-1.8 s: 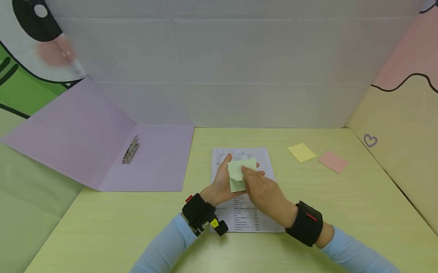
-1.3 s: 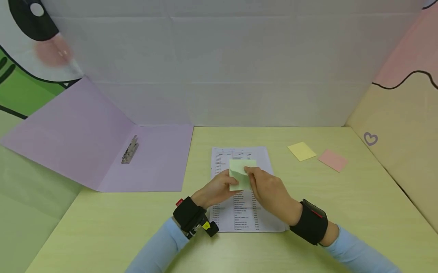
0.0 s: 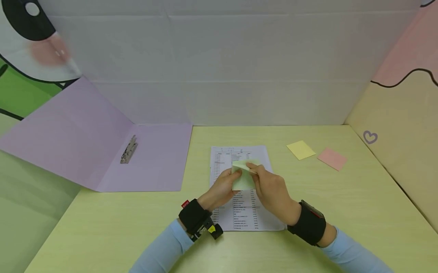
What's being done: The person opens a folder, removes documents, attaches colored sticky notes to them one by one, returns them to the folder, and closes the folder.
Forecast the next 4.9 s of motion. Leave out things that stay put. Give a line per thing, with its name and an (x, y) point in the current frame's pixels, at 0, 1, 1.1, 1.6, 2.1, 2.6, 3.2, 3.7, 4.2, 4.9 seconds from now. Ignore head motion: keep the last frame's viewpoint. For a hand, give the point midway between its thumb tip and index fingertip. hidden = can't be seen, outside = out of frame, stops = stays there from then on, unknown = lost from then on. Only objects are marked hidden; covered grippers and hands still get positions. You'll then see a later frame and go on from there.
green sticky note pad: (244, 179) (245, 184) (244, 183) (244, 181) (259, 179) (283, 186) (288, 178) (295, 171) stops
single green sticky note: (244, 166) (247, 169) (250, 168) (258, 165) (270, 163) (279, 161) (310, 160) (309, 161) (296, 164) (255, 179)
printed white document: (244, 196) (244, 196) (244, 196) (244, 196) (244, 196) (244, 196) (237, 179) (236, 176) (237, 187) (234, 189)
left hand: (240, 168) (241, 171) (239, 170) (237, 170) (255, 172) (269, 169) (279, 194) (275, 187) (228, 198) (240, 173)
right hand: (243, 171) (247, 174) (249, 174) (256, 170) (269, 167) (277, 164) (307, 164) (306, 165) (293, 168) (261, 182)

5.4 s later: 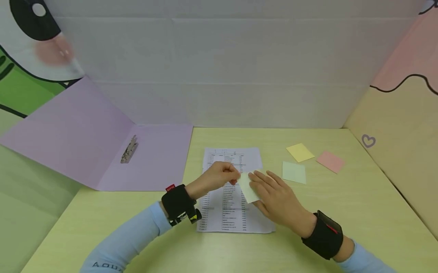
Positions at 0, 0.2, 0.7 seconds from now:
single green sticky note: (249, 187) (244, 188) (234, 193)
left hand: (233, 177) (226, 178) (217, 179)
right hand: (244, 189) (241, 179) (236, 181)

